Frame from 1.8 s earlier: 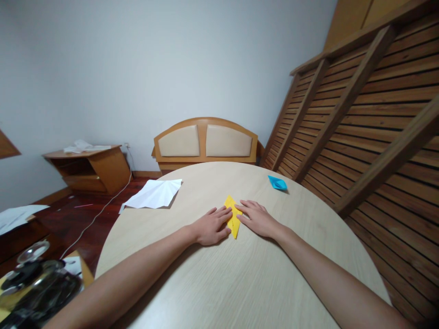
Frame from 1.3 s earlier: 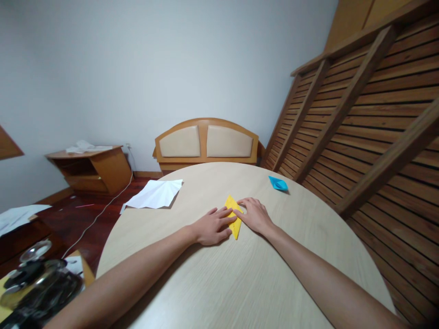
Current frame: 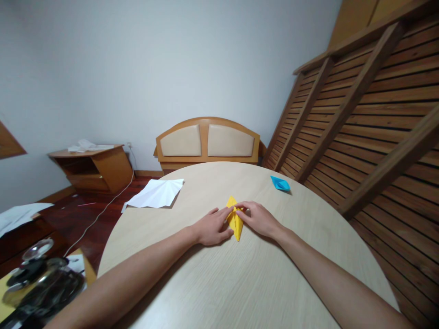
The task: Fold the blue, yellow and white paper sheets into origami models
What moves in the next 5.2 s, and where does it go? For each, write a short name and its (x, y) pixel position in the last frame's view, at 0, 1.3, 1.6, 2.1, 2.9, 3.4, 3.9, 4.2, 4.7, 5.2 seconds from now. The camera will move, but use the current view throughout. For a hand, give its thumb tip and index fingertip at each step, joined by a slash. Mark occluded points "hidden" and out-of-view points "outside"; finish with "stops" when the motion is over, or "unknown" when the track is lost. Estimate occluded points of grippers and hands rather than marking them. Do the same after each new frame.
yellow origami paper: (235, 218) (237, 221) (237, 221) (237, 222) (236, 224) (237, 224) (234, 227) (233, 229) (234, 229) (232, 213)
left hand: (233, 233)/(238, 210) (224, 224)/(232, 218) (227, 225)/(231, 222) (224, 214)/(224, 212) (228, 214)/(226, 214) (225, 214)/(227, 215) (225, 216)/(225, 215) (225, 216)/(225, 212) (228, 220)/(233, 221) (227, 219)/(231, 213)
right hand: (237, 210)/(233, 208) (249, 221)/(244, 219) (250, 223)/(242, 220) (243, 215)/(243, 218) (239, 209)/(239, 207) (239, 208)/(242, 208) (237, 211)/(232, 212) (236, 220)/(230, 216) (232, 222)/(231, 223) (239, 220)/(235, 221)

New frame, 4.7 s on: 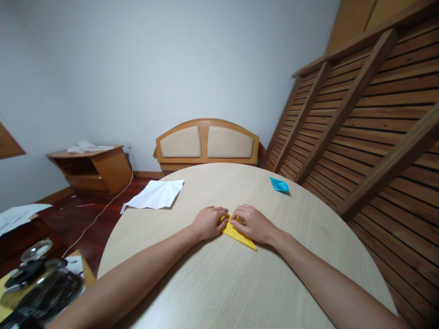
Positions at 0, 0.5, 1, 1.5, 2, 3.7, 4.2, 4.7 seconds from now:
yellow origami paper: (233, 229) (232, 214) stops
right hand: (232, 223)/(231, 224) (238, 221)/(234, 221) (238, 218)/(237, 221) (239, 217)/(236, 218) (240, 218)/(235, 213) unknown

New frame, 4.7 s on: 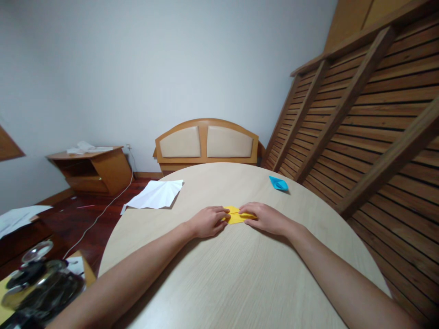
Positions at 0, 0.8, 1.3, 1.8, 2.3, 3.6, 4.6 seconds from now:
left hand: (227, 223)/(232, 221) (226, 219)/(229, 217) (223, 213)/(227, 214) (219, 217)/(235, 213) (227, 217)/(234, 215) (230, 226)/(235, 223) (227, 223)/(232, 224)
right hand: (246, 221)/(238, 216) (245, 215)/(237, 216) (240, 215)/(235, 214) (243, 213)/(237, 216) (239, 222)/(239, 215) (242, 212)/(241, 214) (238, 219)/(234, 221)

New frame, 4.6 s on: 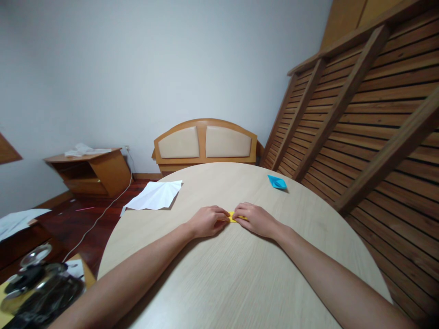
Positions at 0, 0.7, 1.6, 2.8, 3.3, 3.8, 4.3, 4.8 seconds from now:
left hand: (226, 222)/(231, 223) (227, 220)/(230, 222) (226, 219)/(230, 221) (223, 216)/(226, 216) (223, 217)/(225, 218) (224, 217)/(226, 219) (223, 215)/(227, 214) (222, 215)/(228, 209)
right hand: (237, 219)/(233, 221) (235, 221)/(231, 219) (235, 219)/(231, 219) (236, 216)/(230, 217) (240, 217)/(235, 218) (235, 221)/(232, 218) (235, 221)/(230, 208) (235, 219)/(233, 219)

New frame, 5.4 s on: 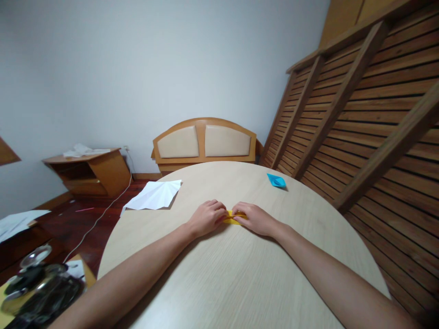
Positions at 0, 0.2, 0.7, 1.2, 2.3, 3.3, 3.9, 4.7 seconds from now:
yellow origami paper: (230, 217) (231, 218) (232, 220) (232, 220) (231, 217) (231, 223) (232, 226) (233, 227)
left hand: (225, 217)/(228, 217) (225, 218)/(227, 218) (225, 221)/(230, 224) (226, 223)/(228, 221) (226, 219)/(231, 219) (228, 224)/(231, 213) (230, 237)/(233, 212) (230, 238)/(236, 213)
right hand: (234, 218)/(232, 218) (234, 217)/(232, 219) (233, 218)/(231, 219) (235, 220)/(228, 221) (237, 222)/(232, 222) (234, 231)/(227, 212) (233, 232)/(228, 207) (232, 220)/(231, 202)

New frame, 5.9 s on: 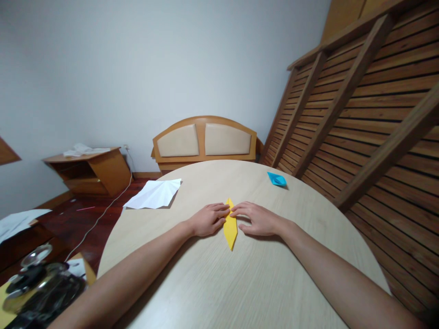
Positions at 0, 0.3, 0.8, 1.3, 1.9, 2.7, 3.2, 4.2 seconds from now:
yellow origami paper: (230, 224) (230, 224) (230, 224) (231, 222) (230, 220) (232, 220) (230, 208) (234, 219)
left hand: (226, 221)/(234, 213) (223, 224)/(233, 218) (222, 223)/(233, 215) (226, 216)/(224, 219) (226, 217)/(228, 199) (225, 216)/(231, 211) (222, 212)/(228, 209) (220, 209)/(229, 209)
right hand: (240, 226)/(229, 218) (238, 225)/(229, 218) (238, 224)/(232, 220) (234, 216)/(232, 217) (234, 213)/(231, 193) (234, 214)/(229, 213) (234, 208)/(230, 209) (238, 210)/(232, 210)

